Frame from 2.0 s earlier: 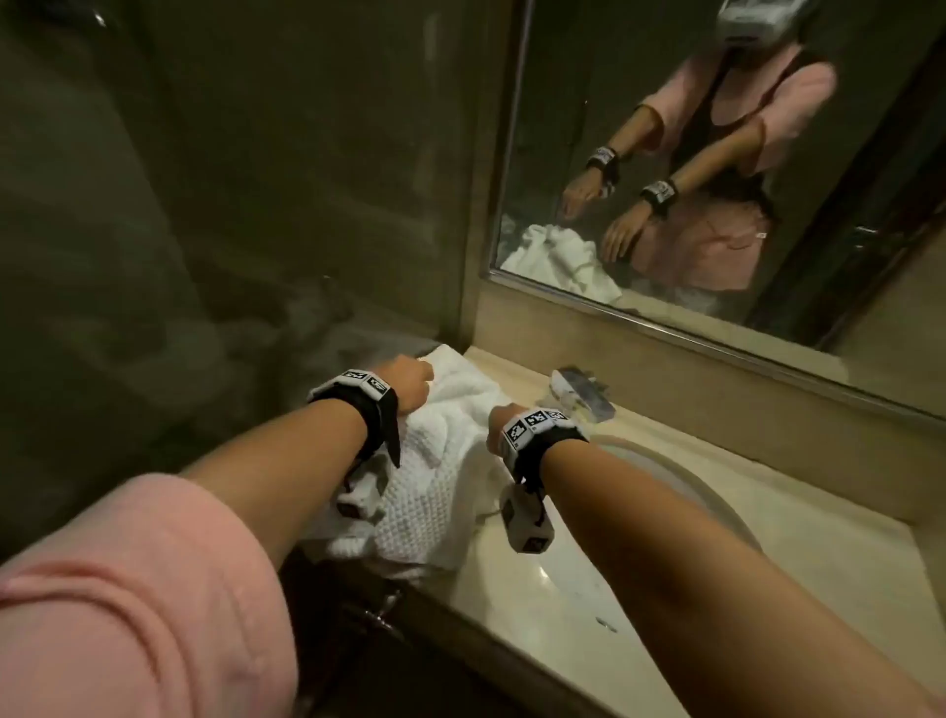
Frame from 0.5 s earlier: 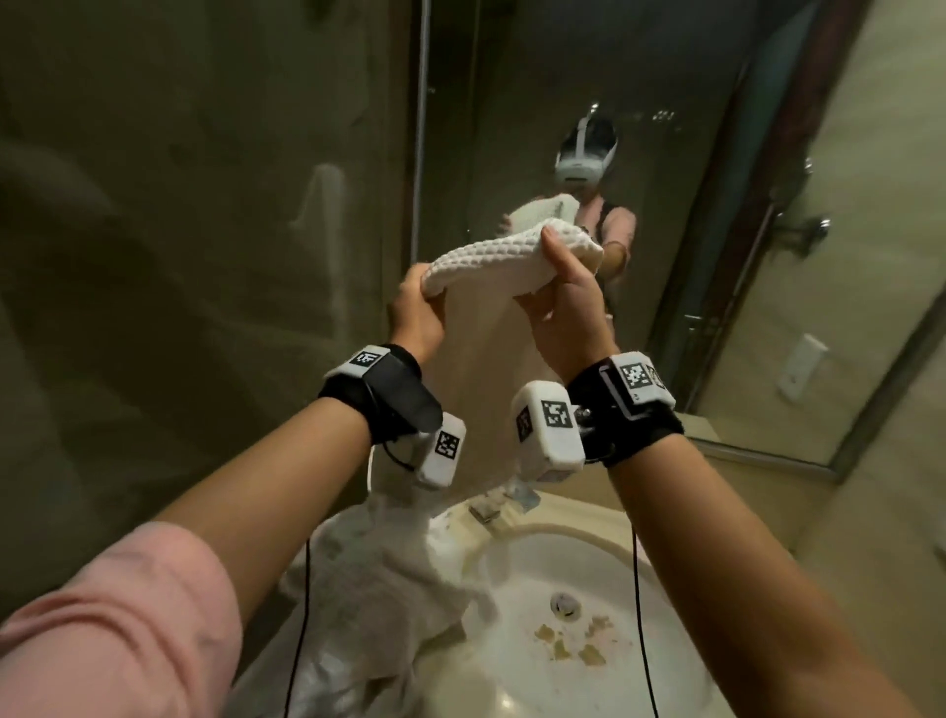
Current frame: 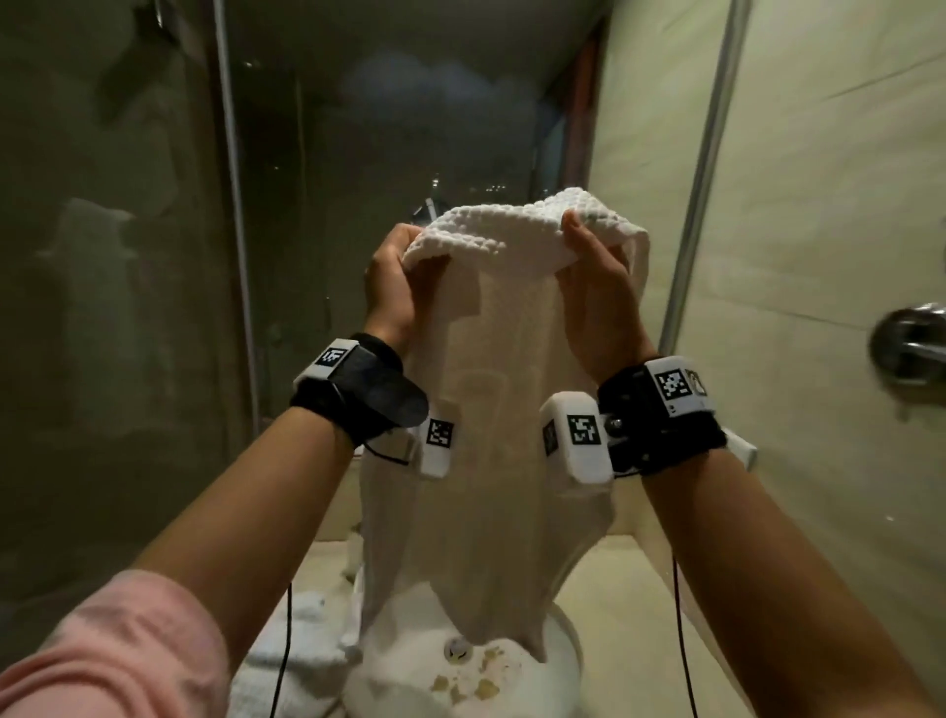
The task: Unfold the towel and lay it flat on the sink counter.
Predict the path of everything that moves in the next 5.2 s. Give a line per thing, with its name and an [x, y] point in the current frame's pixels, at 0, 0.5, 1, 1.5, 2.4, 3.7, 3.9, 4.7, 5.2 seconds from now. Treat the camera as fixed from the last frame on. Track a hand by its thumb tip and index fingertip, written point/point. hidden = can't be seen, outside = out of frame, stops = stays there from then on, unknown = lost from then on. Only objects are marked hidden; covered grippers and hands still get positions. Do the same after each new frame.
white textured towel: [488, 429] [771, 628] [861, 690] outside outside outside outside outside outside
left hand: [426, 244]/[437, 255] [710, 320]/[691, 334] [889, 498]/[890, 441] [756, 497]/[805, 517] [801, 497]/[850, 525] [572, 411]/[638, 395] [473, 397]/[540, 378] [493, 516]/[490, 498] [495, 467]/[498, 462]
right hand: [564, 221]/[551, 215] [886, 269]/[852, 274] outside outside outside [735, 589]/[697, 612] [743, 537]/[695, 528] [819, 574]/[824, 578] [777, 507]/[789, 499]

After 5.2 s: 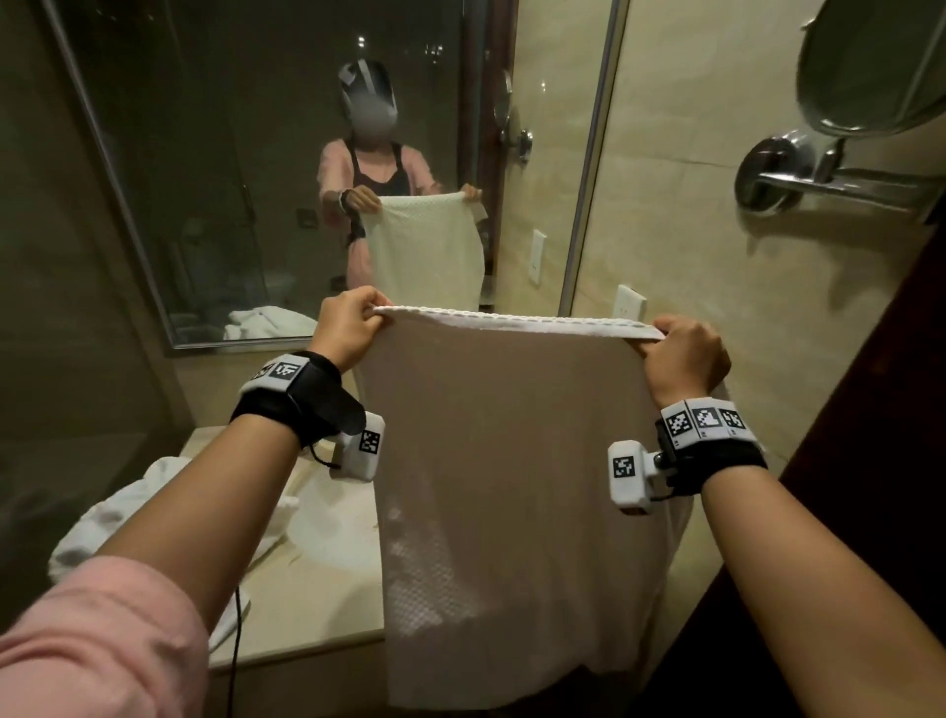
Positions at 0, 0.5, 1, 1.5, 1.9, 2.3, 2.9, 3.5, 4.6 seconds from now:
white textured towel: [517, 511] [470, 460] [472, 471] [475, 487] [475, 494] [476, 495] [478, 500] [483, 493] [480, 491]
left hand: [384, 316]/[389, 312] [383, 323]/[385, 322] [391, 365]/[390, 367] [403, 404]/[396, 403] [405, 411]/[397, 416] [399, 408]/[389, 419] [392, 421]/[368, 426] [382, 421]/[375, 423] [384, 419]/[387, 416]
right hand: [634, 333]/[647, 326] [547, 317]/[560, 318] [519, 350]/[537, 358] [526, 386]/[533, 391] [522, 397]/[528, 402] [538, 406]/[550, 407] [553, 425]/[563, 435] [562, 402]/[561, 405] [530, 416]/[540, 405]

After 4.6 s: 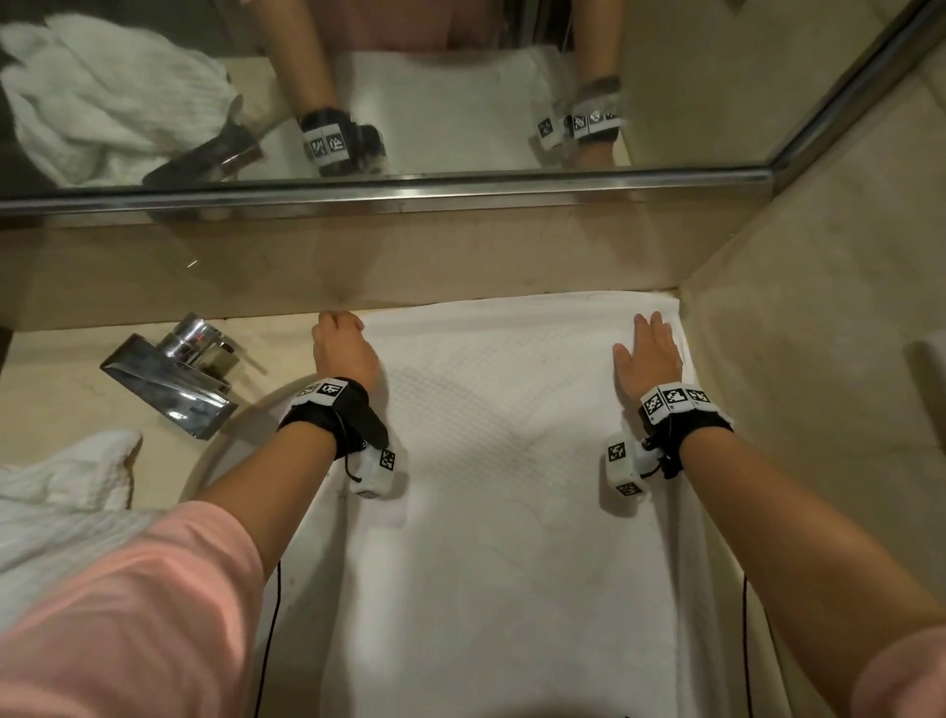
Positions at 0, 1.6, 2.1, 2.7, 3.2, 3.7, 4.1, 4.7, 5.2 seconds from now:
white textured towel: [510, 496] [511, 545] [525, 570] [525, 568] [520, 550] [513, 528] [515, 529] [508, 523] [507, 513]
right hand: [620, 346]/[643, 318] [666, 630]/[727, 628] [721, 663]/[729, 641] [755, 653]/[736, 648] [725, 613]/[741, 572] [632, 433]/[658, 409] [620, 394]/[653, 368] [602, 369]/[634, 341] [605, 372]/[634, 346]

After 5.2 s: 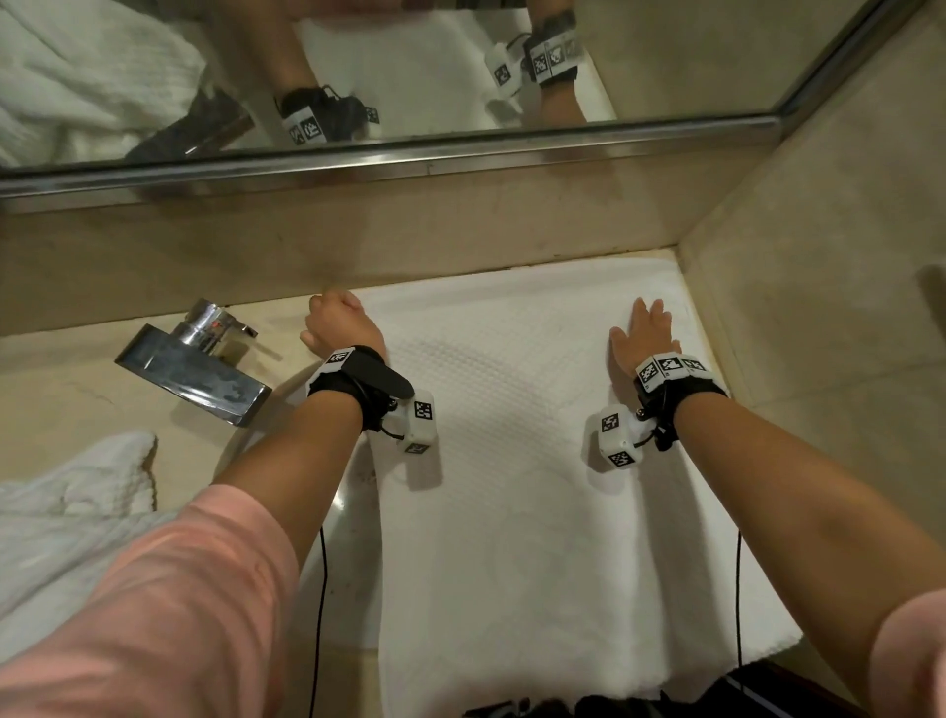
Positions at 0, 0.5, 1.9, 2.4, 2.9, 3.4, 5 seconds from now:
white textured towel: [540, 474] [539, 478] [596, 568] [596, 570] [590, 559] [602, 594] [542, 517]
left hand: [347, 316]/[355, 301] [426, 344]/[394, 309] outside outside outside outside [343, 541]/[353, 529]
right hand: [618, 330]/[642, 303] [681, 467]/[704, 437] [763, 664]/[775, 638] [794, 670]/[802, 666] [786, 668]/[799, 640] [772, 671]/[761, 644] [354, 641]/[401, 624]

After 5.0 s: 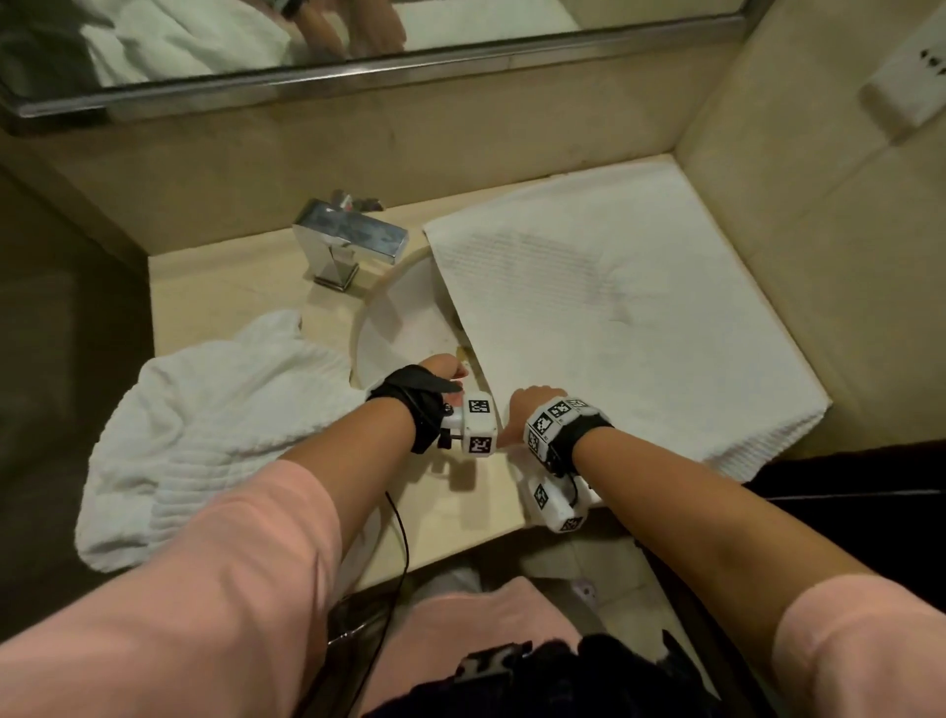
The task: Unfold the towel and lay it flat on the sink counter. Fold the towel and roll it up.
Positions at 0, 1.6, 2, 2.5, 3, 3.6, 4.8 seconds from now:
white textured towel: [621, 318] [675, 318] [722, 331] [726, 331] [672, 308] [670, 310] [663, 298]
left hand: [464, 372]/[462, 376] [573, 228]/[553, 190] [696, 174]/[650, 147] [719, 176]/[703, 141] [619, 192]/[628, 187] [577, 179]/[577, 173] [569, 175]/[562, 178]
right hand: [486, 443]/[519, 431] [672, 402]/[662, 414] [783, 344]/[750, 390] [791, 318]/[787, 355] [734, 275]/[743, 270] [677, 161]/[684, 165] [681, 167]/[689, 171]

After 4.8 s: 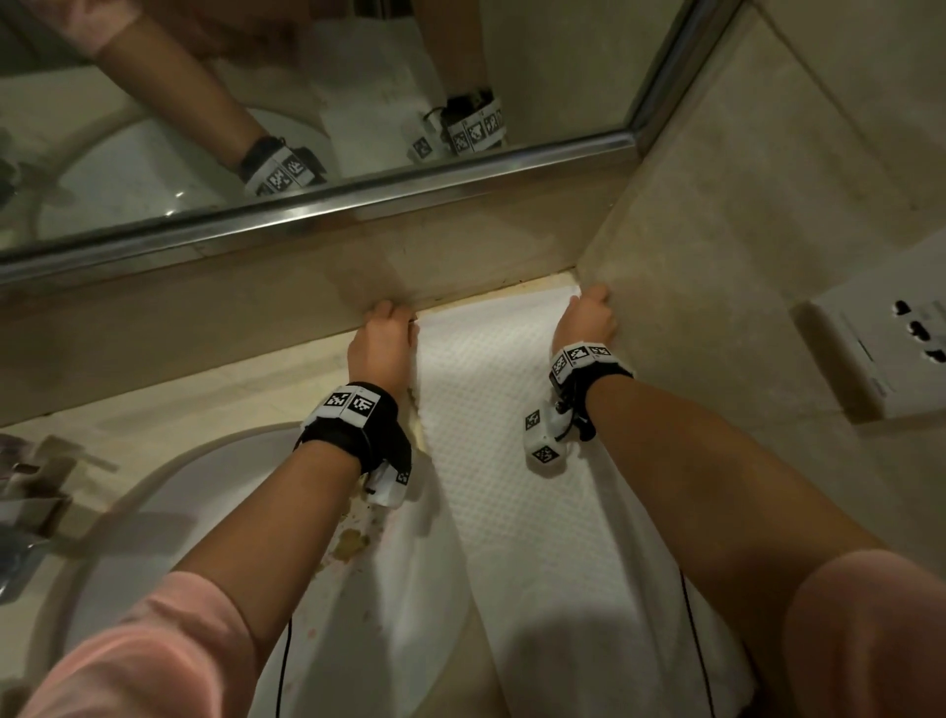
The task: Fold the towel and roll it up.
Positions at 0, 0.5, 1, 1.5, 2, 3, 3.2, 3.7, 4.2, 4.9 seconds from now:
white textured towel: [540, 503] [535, 502] [533, 509] [543, 517] [534, 510] [535, 514] [534, 508] [539, 512] [552, 513] [550, 466]
left hand: [410, 327]/[406, 323] [397, 339]/[405, 333] [399, 322]/[397, 322] [453, 349]/[463, 334] [521, 417]/[495, 345] [523, 421]/[498, 346] [523, 419]/[497, 346] [523, 419]/[496, 345] [521, 422]/[495, 345] [641, 553]/[649, 492]
right hand: [579, 299]/[592, 301] [575, 312]/[565, 309] [555, 319]/[565, 303] [563, 340]/[574, 290] [575, 405]/[588, 365] [611, 388]/[624, 398] [615, 387]/[632, 394] [626, 464]/[647, 468] [678, 521]/[672, 529] [668, 522]/[672, 528]

